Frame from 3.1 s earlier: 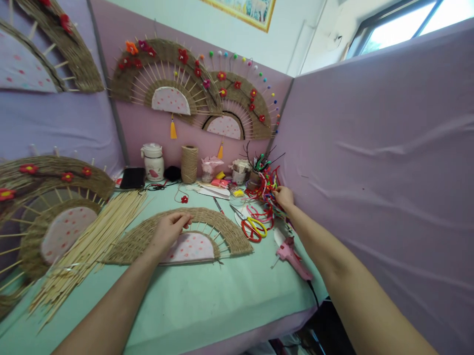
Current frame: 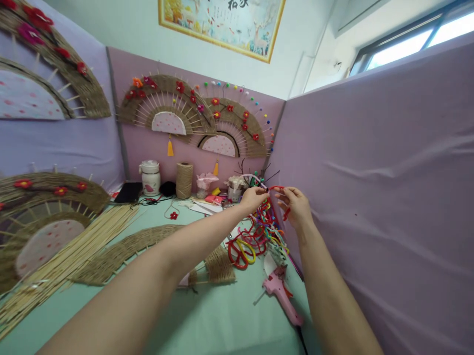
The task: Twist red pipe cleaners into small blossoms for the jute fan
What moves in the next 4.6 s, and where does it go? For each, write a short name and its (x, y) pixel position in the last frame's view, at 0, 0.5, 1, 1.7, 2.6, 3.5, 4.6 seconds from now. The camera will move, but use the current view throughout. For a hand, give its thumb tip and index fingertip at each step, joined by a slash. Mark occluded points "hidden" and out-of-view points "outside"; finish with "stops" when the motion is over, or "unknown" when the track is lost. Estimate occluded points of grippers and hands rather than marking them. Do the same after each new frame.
red pipe cleaner: (277, 189) (267, 194) (264, 196) (258, 200) (258, 196) (225, 187) (168, 219)
pale pink pipe cleaner: (257, 180) (256, 208) (249, 205) (234, 205) (249, 203) (262, 210) hidden
left hand: (270, 195)/(269, 193) (263, 201)/(264, 196) (257, 191)/(259, 190) (248, 203)/(250, 202) (249, 203)/(247, 197) (219, 194)/(214, 190) (173, 239)/(173, 229)
right hand: (283, 189)/(286, 191) (263, 196)/(266, 198) (256, 202)/(257, 205) (253, 198)/(251, 204) (254, 202)/(257, 213) (276, 215)/(272, 219) (172, 238)/(179, 230)

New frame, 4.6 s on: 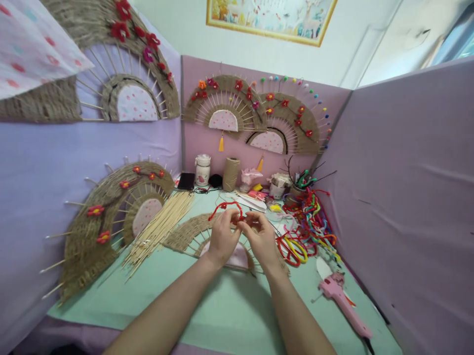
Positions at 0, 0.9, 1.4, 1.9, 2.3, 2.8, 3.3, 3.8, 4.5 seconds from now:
red pipe cleaner: (236, 205) (237, 223) (238, 222) (238, 224) (239, 224) (243, 221) (243, 237) (242, 239) (245, 230)
left hand: (239, 224)/(240, 215) (243, 221)/(242, 221) (241, 221)/(237, 222) (240, 219)/(239, 220) (241, 220)/(240, 220) (228, 210)/(229, 210) (246, 226)/(246, 226) (249, 230)/(247, 231) (243, 230)/(246, 231)
right hand: (242, 222)/(246, 217) (247, 226)/(247, 228) (244, 227)/(248, 230) (249, 226)/(247, 226) (247, 228)/(246, 226) (254, 226)/(258, 230) (254, 221)/(248, 226) (250, 225)/(249, 223) (246, 227)/(243, 228)

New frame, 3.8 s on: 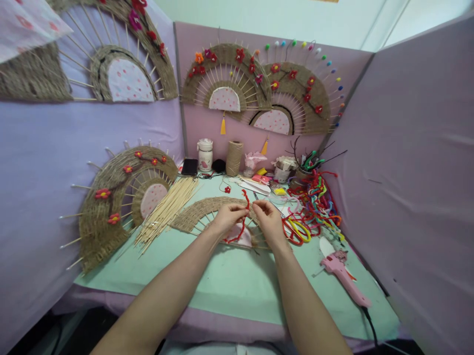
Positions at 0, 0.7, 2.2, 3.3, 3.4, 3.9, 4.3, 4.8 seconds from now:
red pipe cleaner: (244, 219) (248, 211) (245, 224) (288, 211) (283, 211) (241, 220) (224, 239) (225, 241)
pale pink pipe cleaner: hidden hidden hidden (317, 268) (311, 270) (294, 240) hidden hidden
tangle of multicolored pipe cleaners: (313, 205) (313, 205) (313, 205) (313, 205) (315, 195) (314, 206) stops
left hand: (252, 210)/(249, 212) (245, 211)/(248, 212) (252, 213)/(250, 211) (310, 203)/(308, 204) (306, 206)/(304, 206) (267, 207)/(267, 206) (244, 216)/(245, 212) (236, 216)/(239, 213)
right hand: (253, 205)/(252, 204) (249, 208)/(246, 209) (296, 200)/(294, 202) (321, 215)/(311, 214) (315, 209)/(308, 201) (310, 198)/(302, 195) (255, 203)/(253, 205) (254, 208)/(251, 209)

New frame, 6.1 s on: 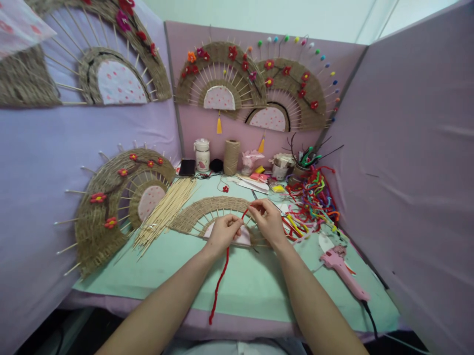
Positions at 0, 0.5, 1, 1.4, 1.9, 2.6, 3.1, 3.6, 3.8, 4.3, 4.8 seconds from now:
red pipe cleaner: (227, 259) (235, 245) (228, 246) (227, 247) (227, 246) (227, 252) (224, 255) (222, 254) (223, 254) (227, 265) (215, 257)
left hand: (246, 219)/(243, 224) (251, 228)/(249, 230) (250, 224)/(246, 226) (244, 219)/(244, 223) (245, 223)/(245, 227) (235, 207)/(240, 217) (241, 224)/(240, 230) (240, 224)/(243, 222) (242, 221)/(245, 218) (242, 218)/(244, 215) (238, 217)/(246, 215)
right hand: (252, 207)/(252, 207) (265, 200)/(264, 205) (264, 199)/(262, 204) (247, 213)/(246, 213) (248, 211)/(247, 212) (247, 222)/(245, 226) (244, 223)/(242, 227) (240, 218)/(243, 218) stops

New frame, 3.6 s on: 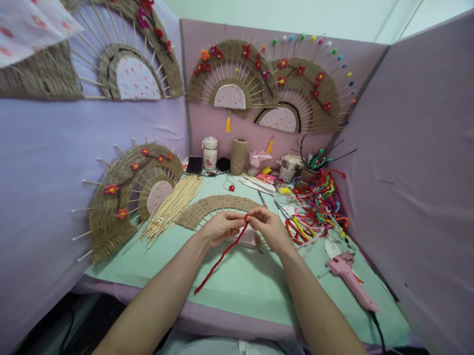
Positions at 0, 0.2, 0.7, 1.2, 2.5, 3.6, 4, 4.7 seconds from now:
red pipe cleaner: (227, 251) (228, 252) (232, 263) (220, 254) (241, 202) (243, 196) (247, 204) (248, 208)

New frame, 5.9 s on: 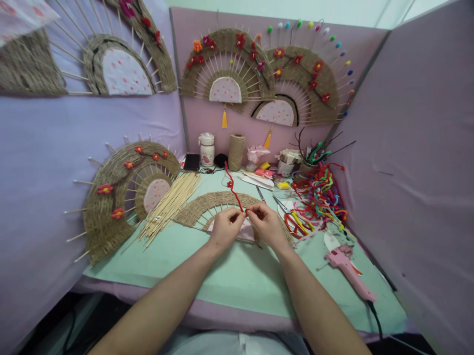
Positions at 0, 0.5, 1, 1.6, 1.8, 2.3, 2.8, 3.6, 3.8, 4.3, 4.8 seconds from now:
red pipe cleaner: (234, 191) (235, 199) (234, 201) (241, 193) (238, 199) (244, 207) (241, 206) (226, 195) (239, 199) (246, 211) (255, 209)
left hand: (244, 213)/(245, 221) (243, 212)/(245, 219) (243, 213)/(244, 222) (249, 212)/(248, 208) (247, 211)/(246, 210) (242, 209)/(243, 213) (242, 208)/(241, 206) (242, 212)/(243, 212) (244, 211)/(247, 218) (247, 214)/(251, 210) (253, 199)/(251, 190)
right hand: (249, 211)/(248, 211) (251, 208)/(246, 208) (249, 211)/(247, 213) (256, 204)/(254, 204) (250, 208)/(247, 208) (252, 209)/(248, 207) (248, 211)/(247, 213) (252, 208)/(248, 205) (249, 210)/(247, 213) (250, 211)/(247, 213) (263, 204)/(255, 206)

